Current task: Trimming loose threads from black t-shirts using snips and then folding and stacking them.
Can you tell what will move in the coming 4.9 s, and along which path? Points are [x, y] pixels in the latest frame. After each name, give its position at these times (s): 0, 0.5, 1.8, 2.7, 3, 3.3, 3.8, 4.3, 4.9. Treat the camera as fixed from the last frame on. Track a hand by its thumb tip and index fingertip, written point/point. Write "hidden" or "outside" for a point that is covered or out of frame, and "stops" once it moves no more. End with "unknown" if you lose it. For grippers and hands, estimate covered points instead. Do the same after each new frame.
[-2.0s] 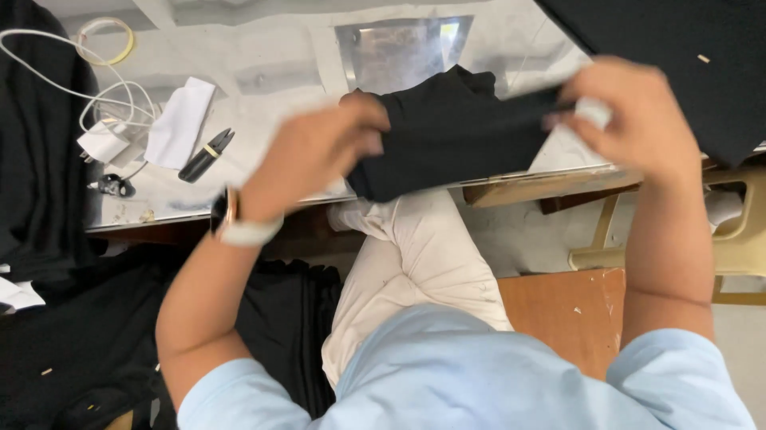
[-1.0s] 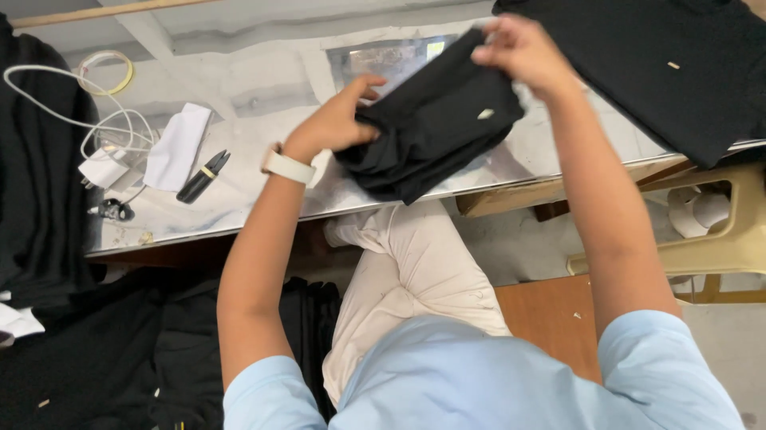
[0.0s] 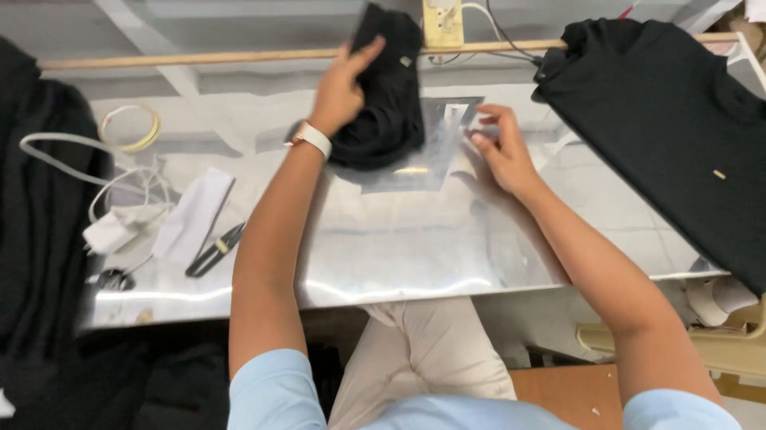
folded black t-shirt: [383, 96] [361, 31] hidden hidden [357, 95] stops
black t-shirt with gold tag: hidden hidden outside [376, 383] [446, 352] [429, 246] [446, 206] [431, 224] [437, 229]
left hand: [348, 92]/[384, 40] [335, 1]/outside [305, 410]/[285, 416] outside/[406, 401] outside/[288, 422] [108, 291]/[120, 281] [256, 298]/[287, 295] [350, 137]/[351, 130] [368, 161]/[365, 150]
right hand: [477, 136]/[480, 112] [466, 153]/[464, 132] outside/[406, 429] [467, 378]/[445, 374] [573, 347]/[548, 346] [650, 144]/[648, 142] [660, 267]/[650, 263] [375, 135]/[381, 115] [384, 183]/[397, 123]

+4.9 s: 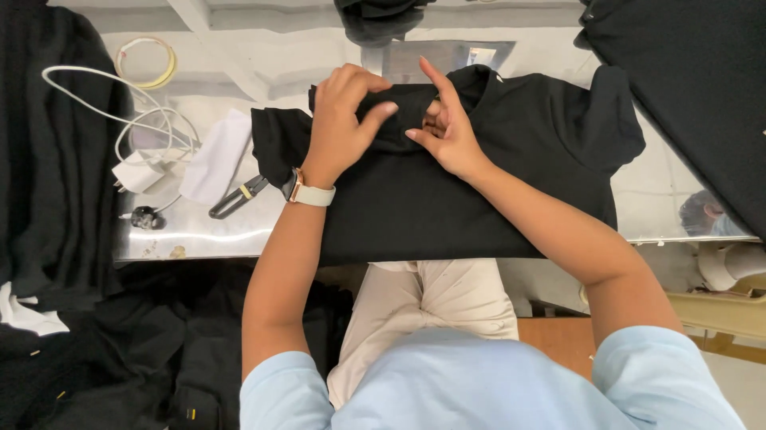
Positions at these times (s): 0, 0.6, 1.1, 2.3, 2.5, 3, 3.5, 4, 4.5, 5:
black thread snips: [239, 196] [239, 196] [239, 196] [385, 118] [396, 116] [395, 114] [382, 104] [415, 69] [370, 85] [376, 92]
left hand: [392, 103]/[388, 90] [386, 103]/[393, 94] [406, 104]/[402, 106] [392, 122]/[377, 110] [401, 119]/[385, 115] [399, 118]/[384, 113] [386, 110]/[376, 105] [434, 98]/[395, 69] [379, 91]/[363, 86] [387, 94]/[369, 86]
right hand: [406, 128]/[424, 61] [410, 130]/[425, 63] [407, 131]/[418, 69] [411, 129]/[417, 81] [410, 129]/[417, 82] [411, 130]/[417, 83] [409, 130]/[415, 84] [466, 83]/[480, 59] [400, 95]/[413, 59] [403, 108]/[418, 51]

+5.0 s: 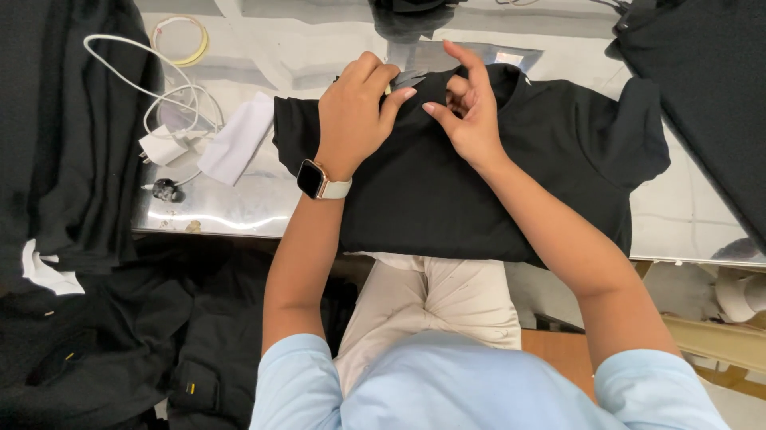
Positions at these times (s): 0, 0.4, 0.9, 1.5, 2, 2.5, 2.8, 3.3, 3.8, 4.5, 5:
black thread snips: [401, 82] [405, 85] [437, 71] [382, 67] [372, 74] [397, 85] [409, 94] [433, 116] [473, 152] [447, 139] [447, 124]
left hand: [412, 85]/[394, 77] [414, 87]/[398, 79] [471, 96]/[422, 73] [397, 85]/[392, 80] [398, 86]/[383, 85] [415, 100]/[407, 98] [431, 106]/[420, 106] [438, 116]/[443, 115] [451, 130]/[462, 142] [458, 147]/[440, 136] [460, 137]/[441, 126]
right hand: [426, 101]/[446, 45] [426, 107]/[447, 43] [485, 54]/[488, 46] [548, 88]/[545, 71] [571, 88]/[572, 74] [524, 97]/[515, 88] [454, 144]/[460, 116] [464, 136]/[478, 150] [452, 150]/[472, 162] [454, 159]/[469, 165] [452, 158]/[470, 162]

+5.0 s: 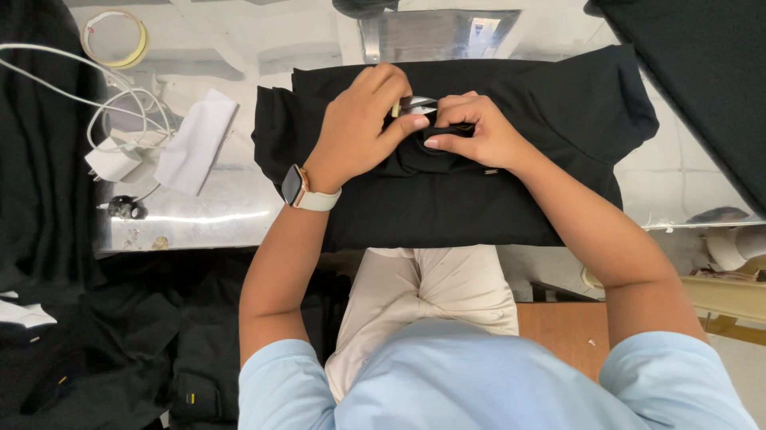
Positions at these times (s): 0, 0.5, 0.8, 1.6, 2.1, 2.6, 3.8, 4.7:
black thread snips: [412, 106] [372, 93] [390, 107] [379, 87] [383, 78] [472, 128] [451, 90] [447, 91]
left hand: [428, 119]/[408, 108] [398, 102]/[375, 101] [377, 104]/[378, 101] [356, 100]/[366, 84] [378, 92]/[377, 75] [473, 86]/[482, 95] [429, 82]/[442, 76] [452, 94]/[435, 94]
right hand: [425, 141]/[445, 143] [479, 103]/[492, 105] [476, 94]/[507, 92] [506, 85]/[527, 70] [483, 90]/[497, 74] [486, 92]/[498, 81] [456, 108]/[467, 113] [462, 107]/[464, 106]

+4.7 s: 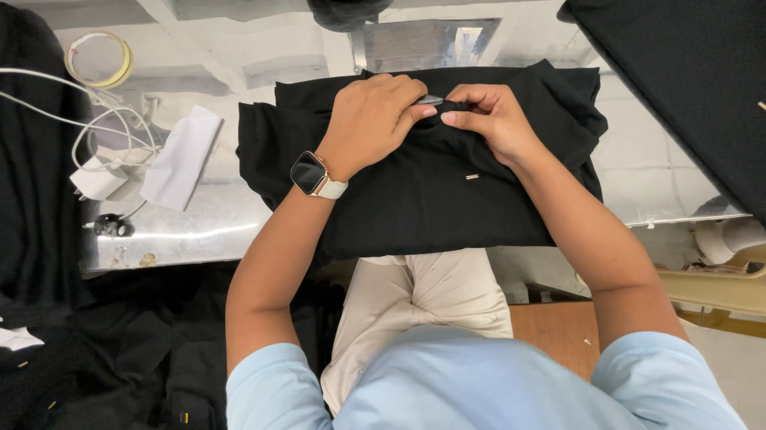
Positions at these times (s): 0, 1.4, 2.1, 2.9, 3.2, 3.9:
black thread snips: [426, 102] [432, 100] [421, 104] [422, 84] [444, 115] [416, 83]
left hand: [431, 104]/[416, 104] [431, 101]/[433, 97] [432, 111]/[413, 104] [432, 97]/[414, 93] [419, 106]/[428, 110] [402, 92]/[408, 81]

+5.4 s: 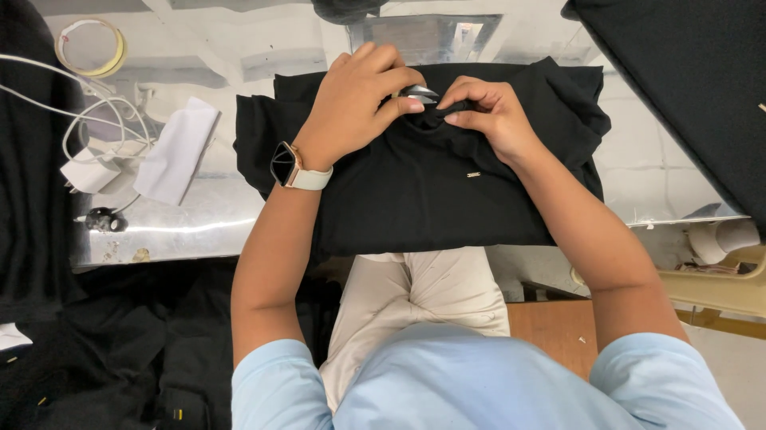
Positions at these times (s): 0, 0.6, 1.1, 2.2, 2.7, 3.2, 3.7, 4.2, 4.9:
black thread snips: [418, 94] [422, 96] [432, 103] [404, 67] [393, 91] [389, 91] [396, 110] [397, 113] [405, 130]
left hand: [424, 101]/[419, 89] [427, 104]/[420, 87] [438, 107]/[425, 89] [423, 67]/[411, 79] [425, 78]/[429, 66] [430, 84]/[447, 69] [436, 94]/[454, 81] [438, 97]/[454, 85] [451, 119]/[450, 113]
right hand: [445, 117]/[439, 110] [444, 116]/[441, 113] [440, 118]/[441, 117] [491, 98]/[497, 101] [486, 91]/[494, 93] [466, 102]/[490, 98] [467, 104]/[487, 99] [483, 106]/[481, 96] [473, 120]/[473, 130]

